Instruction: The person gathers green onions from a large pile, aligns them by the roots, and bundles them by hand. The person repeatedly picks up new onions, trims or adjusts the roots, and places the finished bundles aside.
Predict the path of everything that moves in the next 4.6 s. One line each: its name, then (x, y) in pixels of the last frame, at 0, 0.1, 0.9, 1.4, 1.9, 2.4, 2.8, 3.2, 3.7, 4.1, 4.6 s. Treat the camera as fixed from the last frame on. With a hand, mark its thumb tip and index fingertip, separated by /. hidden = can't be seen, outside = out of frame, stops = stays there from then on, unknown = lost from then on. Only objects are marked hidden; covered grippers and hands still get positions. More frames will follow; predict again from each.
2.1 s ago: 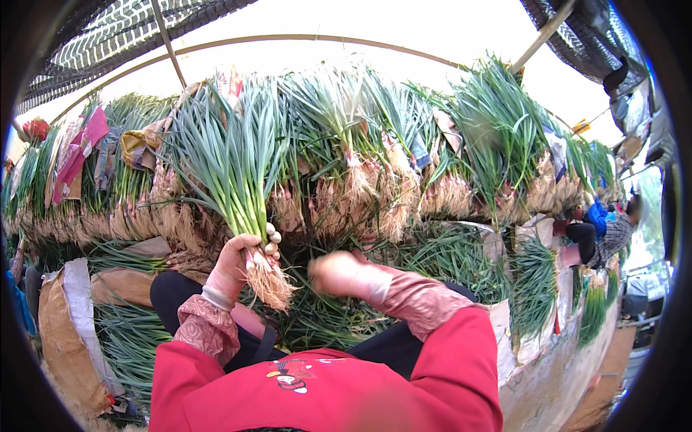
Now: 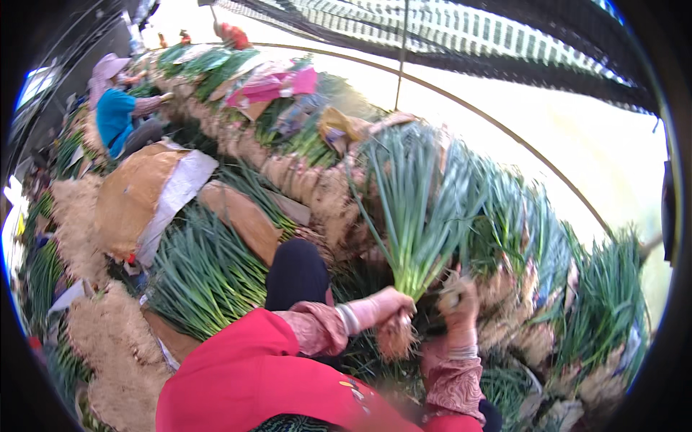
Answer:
large bunch of green onions: (411, 248) (411, 247) (411, 243) (404, 249) (395, 248) (387, 216) (402, 240) (393, 249) (377, 238) (388, 247) (381, 252)
left hand: (415, 303)/(413, 311) (405, 290)/(410, 297) (409, 282)/(420, 286) (401, 289)/(410, 290) (387, 281)/(404, 286) (382, 255)/(401, 252) (398, 275)/(411, 282) (381, 286)/(396, 292) (370, 275)/(390, 270) (381, 292)/(394, 294) (373, 294)/(389, 295)
right hand: (454, 292)/(451, 293) (475, 301)/(469, 302) (416, 293)/(412, 289) (454, 270)/(447, 273) (407, 280)/(399, 280) (437, 253)/(440, 258) (407, 308)/(412, 304) (430, 263)/(419, 261) (422, 326)/(425, 324) (393, 314)/(399, 317) (411, 287)/(403, 287)

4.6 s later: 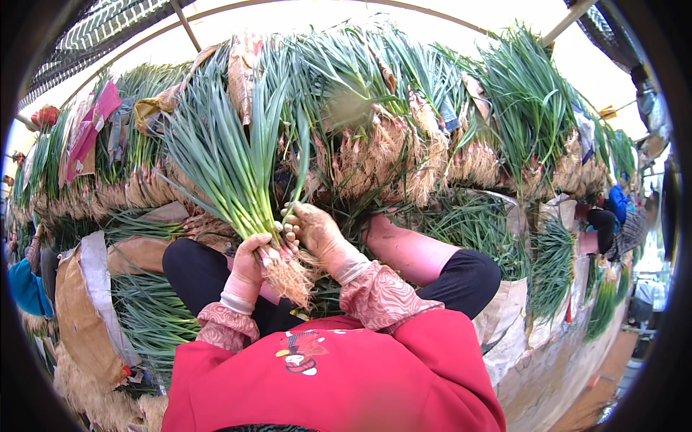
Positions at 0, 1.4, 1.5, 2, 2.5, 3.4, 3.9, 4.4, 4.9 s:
large bunch of green onions: (242, 194) (219, 182) (228, 183) (256, 164) (250, 162) (236, 193) (226, 202) (231, 192) (233, 196)
left hand: (266, 236)/(282, 225) (233, 214)/(257, 192) (241, 212)/(266, 192) (287, 191)/(306, 178) (274, 192)/(294, 177) (251, 235)/(275, 223) (239, 238)/(262, 219) (248, 228)/(272, 214) (244, 235)/(265, 226)
right hand: (300, 201)/(294, 206) (361, 139)/(355, 137) (356, 149)/(353, 147) (326, 148)/(324, 148) (371, 209)/(369, 198) (280, 197)/(272, 208) (350, 211)/(350, 211) (304, 199)/(314, 200) (280, 195)/(274, 205)

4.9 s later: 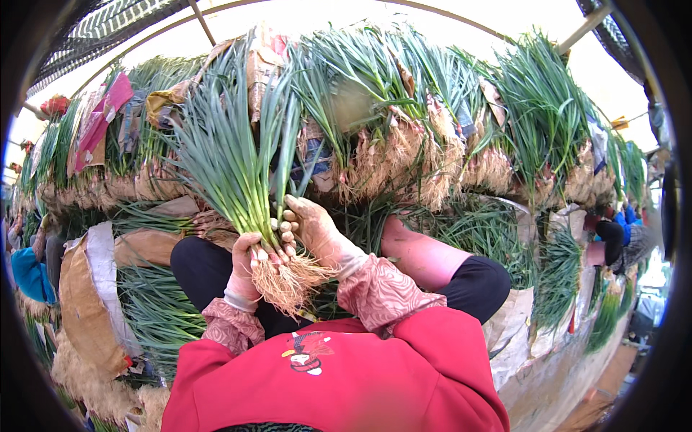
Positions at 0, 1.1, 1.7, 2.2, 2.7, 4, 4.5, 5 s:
large bunch of green onions: (247, 194) (252, 192) (260, 190) (251, 197) (251, 201) (257, 183) (255, 185) (228, 191)
left hand: (256, 234)/(277, 225) (267, 229)/(293, 214) (267, 229)/(293, 217) (254, 234)/(280, 221) (253, 234)/(276, 221) (269, 218)/(297, 212) (270, 217)/(294, 200) (234, 225)/(264, 205)
right hand: (294, 195)/(287, 205) (322, 188)/(332, 194) (302, 193)/(295, 196) (308, 239)/(301, 231) (310, 249)/(302, 240) (299, 186)/(294, 167) (302, 178)/(301, 184) (338, 226)/(345, 229)

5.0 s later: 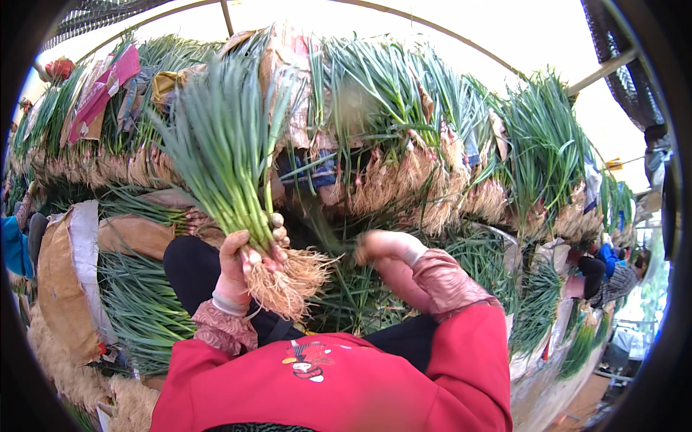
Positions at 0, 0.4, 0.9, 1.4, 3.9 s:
large bunch of green onions: (238, 194) (244, 188) (258, 190) (246, 194) (258, 118)
left hand: (242, 232)/(275, 213) (258, 224)/(286, 206) (268, 226)/(295, 214) (252, 230)/(281, 204) (230, 101)/(258, 84)
right hand: (340, 241)/(345, 244) (313, 148)/(313, 152) (299, 184)/(292, 196) (345, 215)/(353, 207) (346, 219)/(338, 214)

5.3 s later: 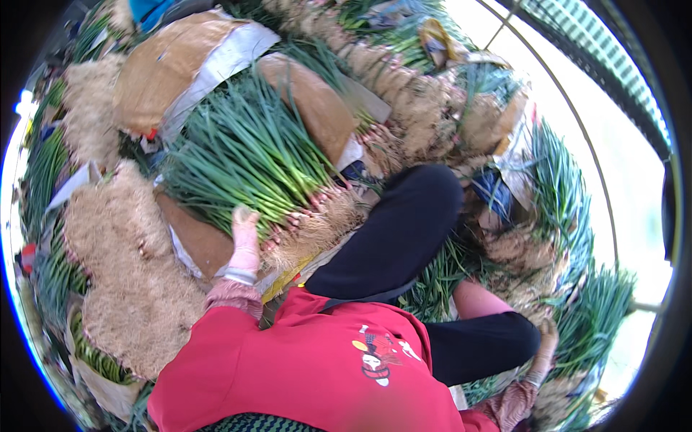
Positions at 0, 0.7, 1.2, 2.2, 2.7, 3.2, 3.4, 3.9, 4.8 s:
small bunch of green onions: hidden hidden hidden hidden (508, 368) (565, 253) (539, 247) (534, 231) (526, 205)
heap of loose onion leaf trimmings: (438, 275) (408, 231) (443, 403) (443, 395) hidden hidden hidden hidden hidden
left hand: (256, 205)/(252, 198) (403, 263)/(402, 271) (425, 313)/(425, 314) (401, 322)/(397, 317) (469, 274)/(467, 277) (543, 258)/(540, 263) (523, 265)/(518, 270) (511, 249)/(513, 261) (518, 222)/(520, 233)
right hand: (544, 321)/(542, 315) (424, 341)/(425, 343) (434, 421)/(444, 423) (415, 347)/(408, 347) (510, 385)/(513, 387) (549, 270)/(546, 272) (529, 268)/(528, 268) (528, 274)/(528, 268) (549, 227)/(546, 241)

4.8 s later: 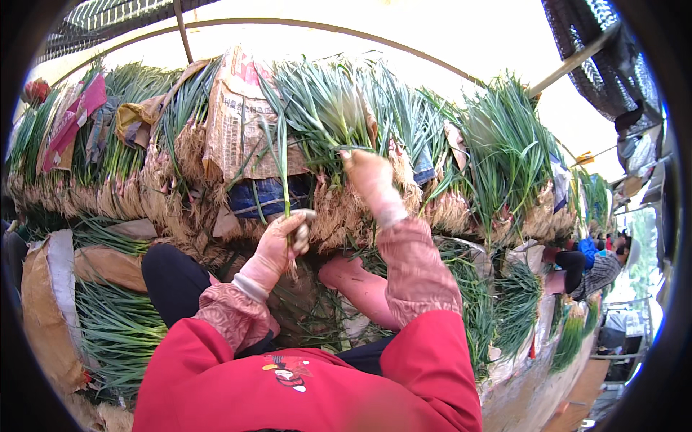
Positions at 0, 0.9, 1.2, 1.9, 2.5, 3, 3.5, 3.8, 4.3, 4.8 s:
small bunch of green onions: (285, 184) (275, 211) (237, 200) (282, 207) (258, 209) (285, 182) (276, 200) (274, 210) (275, 212) (252, 187)
left hand: (293, 207)/(309, 210) (272, 234)/(296, 246) (229, 232)/(263, 232) (299, 235)/(301, 240) (259, 239)/(273, 249) (311, 202)/(319, 202) (291, 226)/(303, 230) (292, 238)/(292, 243) (285, 242)/(288, 249) (277, 221)/(283, 216)
right hand: (339, 164)/(354, 176) (290, 226)/(285, 233) (312, 268)/(320, 263) (311, 208)/(308, 211) (310, 234)/(307, 245) (344, 199)/(351, 204) (320, 200)/(308, 203) (297, 213)/(297, 218) (298, 226)/(289, 230) (334, 211)/(338, 208)

